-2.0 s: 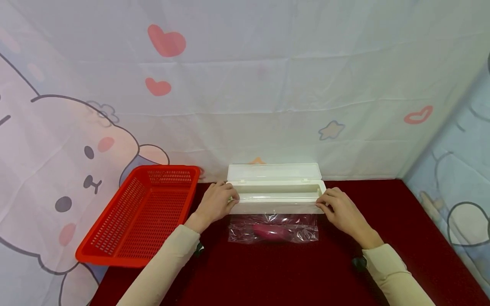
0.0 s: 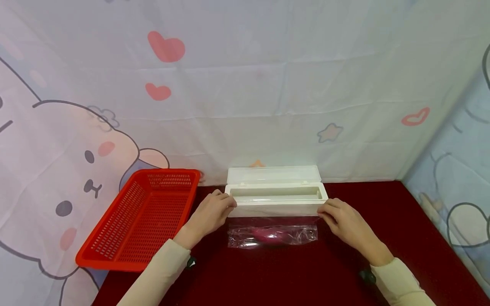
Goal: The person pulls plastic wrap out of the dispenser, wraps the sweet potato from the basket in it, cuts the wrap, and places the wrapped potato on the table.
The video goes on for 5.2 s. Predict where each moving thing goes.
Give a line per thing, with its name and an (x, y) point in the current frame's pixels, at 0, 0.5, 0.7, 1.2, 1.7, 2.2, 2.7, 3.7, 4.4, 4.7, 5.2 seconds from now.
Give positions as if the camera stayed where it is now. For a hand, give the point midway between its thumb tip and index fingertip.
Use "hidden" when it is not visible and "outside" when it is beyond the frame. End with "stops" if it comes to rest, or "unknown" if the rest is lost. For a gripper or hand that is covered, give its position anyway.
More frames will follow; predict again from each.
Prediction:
left hand: (233, 204) (232, 207) (232, 208) (231, 211) (231, 215) (230, 218) (230, 222) (232, 234) (233, 239) stops
right hand: (313, 210) (314, 213) (314, 214) (314, 217) (316, 221) (315, 224) (317, 228) (317, 237) (315, 242) stops

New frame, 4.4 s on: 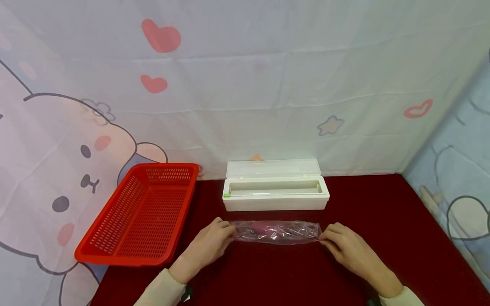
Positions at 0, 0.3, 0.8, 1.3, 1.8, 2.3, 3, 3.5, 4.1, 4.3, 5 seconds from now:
left hand: (233, 233) (233, 234) (235, 235) (235, 234) (234, 232) (234, 230) (234, 229) (230, 230) (235, 223) (240, 222) (251, 220)
right hand: (315, 236) (314, 238) (312, 235) (309, 234) (309, 232) (310, 232) (310, 231) (313, 229) (310, 226) (307, 224) (291, 220)

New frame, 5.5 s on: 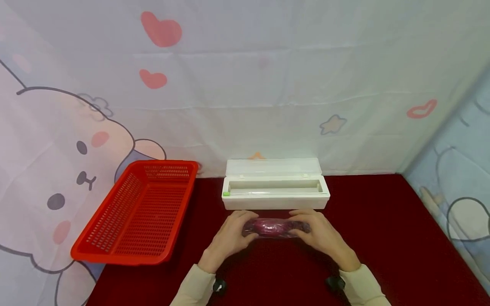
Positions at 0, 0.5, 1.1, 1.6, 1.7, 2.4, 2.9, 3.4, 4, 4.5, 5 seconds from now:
left hand: (256, 222) (256, 222) (253, 223) (253, 228) (253, 228) (251, 226) (249, 224) (249, 225) (253, 230) stops

